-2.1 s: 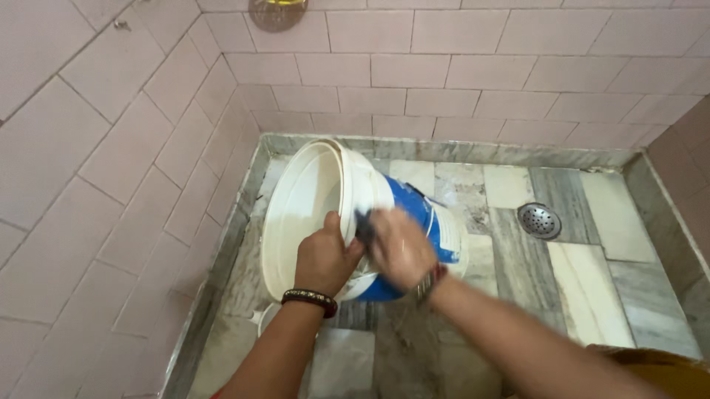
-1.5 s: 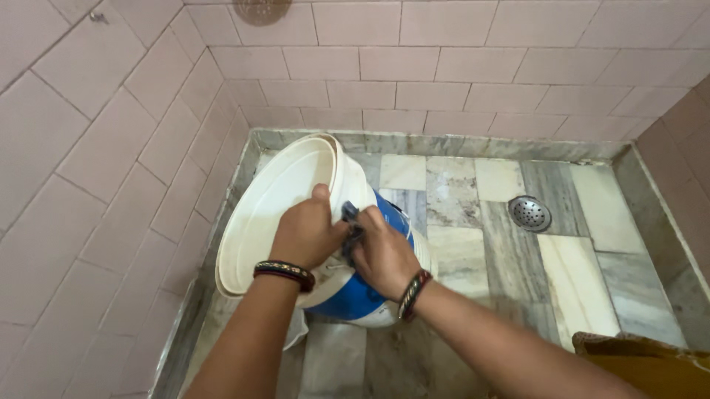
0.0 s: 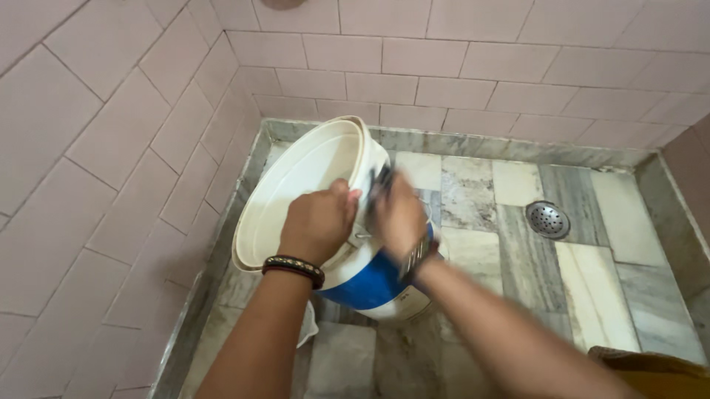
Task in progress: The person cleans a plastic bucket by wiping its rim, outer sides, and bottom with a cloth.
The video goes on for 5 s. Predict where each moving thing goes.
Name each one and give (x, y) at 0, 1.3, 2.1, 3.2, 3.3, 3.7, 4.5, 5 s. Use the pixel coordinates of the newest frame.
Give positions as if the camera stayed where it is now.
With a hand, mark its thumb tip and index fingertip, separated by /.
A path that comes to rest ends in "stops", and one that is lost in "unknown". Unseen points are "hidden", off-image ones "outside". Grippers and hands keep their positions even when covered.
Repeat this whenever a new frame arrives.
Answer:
white plastic bucket with blue label: (335, 219) (351, 224) (341, 230) (349, 255) (349, 250) (363, 250) (367, 234) (368, 231)
blue-grey cleaning cloth: (379, 186) (405, 120) (369, 167) (398, 196) (392, 215) (415, 194) (411, 196) (384, 261)
left hand: (358, 193)/(342, 199) (379, 215)/(363, 219) (379, 213)/(367, 210) (385, 231)/(363, 218) (378, 216)/(363, 207) (390, 209)/(374, 203) stops
right hand: (377, 194)/(385, 190) (403, 124)/(404, 123) (376, 180)/(382, 161) (401, 209)/(408, 197) (402, 234)/(406, 224) (426, 214)/(413, 196) (424, 203)/(411, 188) (398, 263)/(389, 253)

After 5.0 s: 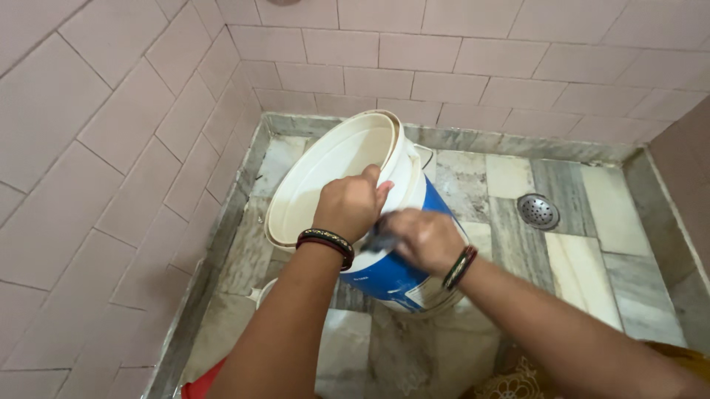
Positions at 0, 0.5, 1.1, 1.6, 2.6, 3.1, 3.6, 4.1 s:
white plastic bucket with blue label: (366, 211) (364, 218) (372, 216) (373, 213) (366, 212) (369, 210) (391, 216) (411, 316)
blue-grey cleaning cloth: (380, 238) (395, 226) (406, 158) (424, 173) (396, 116) (391, 185) (443, 153) (383, 192)
left hand: (390, 184)/(373, 180) (395, 191)/(378, 189) (389, 189)/(372, 184) (388, 193)/(370, 187) (380, 240)/(364, 215) (390, 232)/(372, 215) (418, 239)/(392, 232) (397, 221)/(380, 222)
right hand: (394, 240)/(386, 231) (415, 223)/(406, 211) (422, 173)/(423, 157) (430, 175)/(435, 161) (402, 109)/(398, 99) (369, 180)/(375, 177) (418, 151)/(444, 163) (398, 204)/(394, 199)

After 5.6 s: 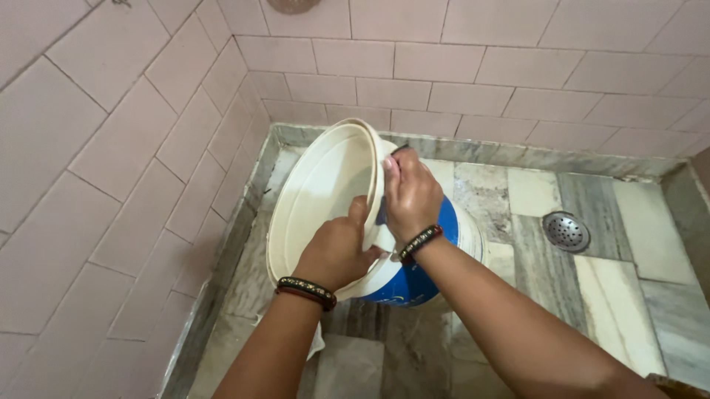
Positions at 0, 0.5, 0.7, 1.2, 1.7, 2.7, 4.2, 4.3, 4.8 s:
white plastic bucket with blue label: (366, 216) (359, 216) (358, 216) (354, 215) (352, 215) (388, 223) (296, 225) (290, 225) (289, 236)
blue-grey cleaning cloth: (397, 153) (379, 194) (366, 177) (354, 167) (362, 175) hidden hidden hidden hidden
left hand: (381, 252)/(362, 200) (374, 238)/(354, 194) (368, 236)/(341, 191) (358, 236)/(332, 191) (366, 241)/(346, 198) (366, 270)/(348, 216) (284, 218)/(267, 195) (277, 217)/(258, 195) (278, 224)/(254, 201)
right hand: (388, 162)/(393, 167) (384, 165)/(387, 159) (371, 139)/(376, 136) (357, 139)/(363, 133) (368, 138)/(368, 137) (354, 219)/(360, 196) (261, 374)/(266, 364) (276, 375)/(275, 367) (287, 352)/(289, 337)

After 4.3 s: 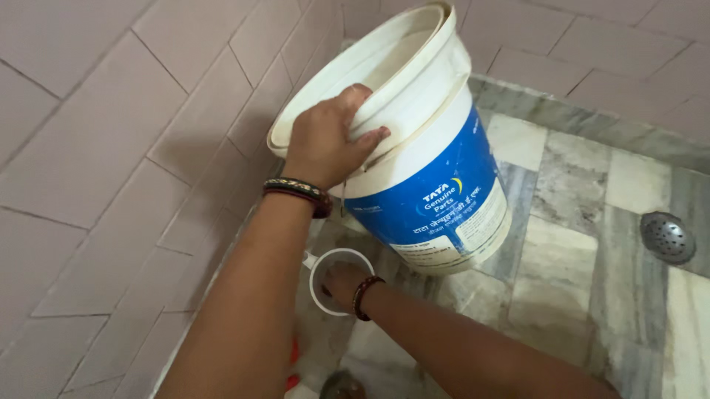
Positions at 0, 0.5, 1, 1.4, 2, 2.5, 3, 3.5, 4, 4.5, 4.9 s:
white plastic bucket with blue label: (399, 144) (392, 157) (390, 152) (390, 144) (396, 129) (407, 128) (467, 154) (449, 170) (445, 177) (431, 173) (429, 163)
blue-grey cleaning cloth: hidden hidden (332, 289) (390, 245) (494, 149) (473, 164) (511, 143) (526, 177) (502, 190) (519, 148) (517, 192)
left hand: (388, 131)/(371, 99) (382, 141)/(361, 106) (383, 139)/(362, 104) (379, 135)/(360, 105) (400, 135)/(357, 132) (361, 143)/(332, 142) (381, 173)/(369, 165) (399, 95)/(368, 86) (446, 148)/(451, 120) (494, 164)/(491, 136) (499, 161)/(497, 134)
right hand: (327, 299)/(326, 291) (335, 280)/(338, 267) (321, 276)/(323, 275) (405, 236)/(395, 212) (498, 145)/(494, 141) (470, 166)/(482, 146) (497, 148)/(507, 127) (522, 182)/(532, 171) (500, 198)/(510, 172) (521, 135)/(519, 138) (529, 184)/(520, 155)

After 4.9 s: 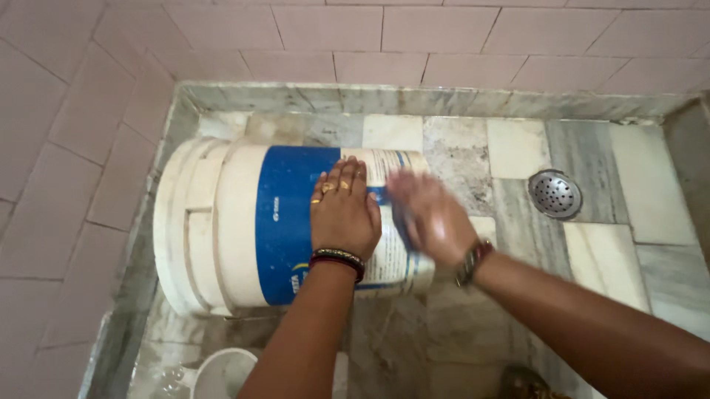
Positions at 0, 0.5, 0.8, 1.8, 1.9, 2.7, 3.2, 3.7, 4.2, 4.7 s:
white plastic bucket with blue label: (294, 226) (285, 228) (293, 236) (286, 245) (288, 250) (291, 258) stops
blue-grey cleaning cloth: (402, 224) (411, 242) (400, 159) (410, 269) (418, 265) (388, 219) (391, 215) (330, 207) (348, 213) (426, 161)
black scrub pad: hidden hidden hidden hidden hidden (418, 262) (429, 267) (407, 203) (410, 249) (410, 249)
left hand: (371, 197)/(360, 165) (368, 199)/(355, 167) (376, 228)/(361, 190) (381, 246)/(366, 209) (383, 255)/(368, 219) (392, 232)/(374, 209) (382, 232)/(372, 211) (317, 213)/(305, 209) (328, 212)/(333, 203) (376, 225)/(375, 207)
right hand: (411, 210)/(391, 181) (416, 232)/(407, 215) (392, 152)/(397, 146) (420, 258)/(407, 247) (401, 250)/(400, 242) (433, 233)/(419, 219) (416, 256)/(430, 228) (428, 205)/(425, 193) (382, 227)/(377, 174) (423, 196)/(429, 180)

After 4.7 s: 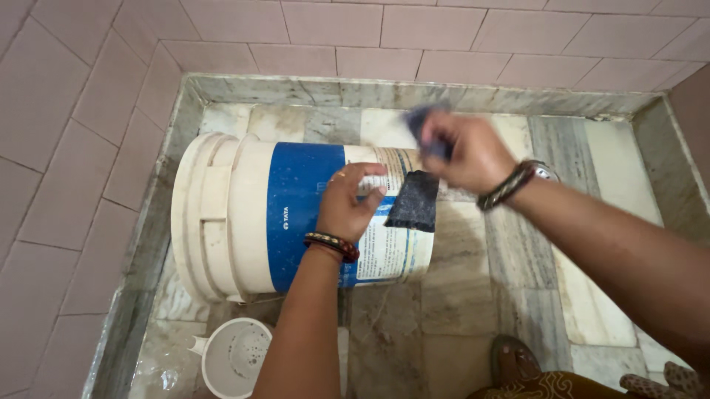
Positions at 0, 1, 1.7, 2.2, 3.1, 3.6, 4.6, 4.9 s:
white plastic bucket with blue label: (302, 217) (296, 194) (296, 193) (292, 205) (293, 206) (306, 197) (339, 191) (349, 186)
blue-grey cleaning cloth: (428, 130) (369, 220) (385, 159) (405, 183) (362, 154) (356, 133) (408, 125) (290, 165)
left hand: (381, 191)/(380, 174) (346, 159)/(334, 143) (353, 191)/(339, 168) (351, 212)/(336, 193) (346, 206)/(336, 185) (245, 196)/(202, 200) (267, 189)/(250, 195) (263, 177)/(241, 181)
right hand: (425, 162)/(430, 147) (396, 233)/(398, 234) (382, 176)/(365, 146) (400, 247)/(371, 198) (347, 180)/(332, 152) (352, 136)/(345, 121) (412, 137)/(402, 116) (303, 188)/(289, 151)

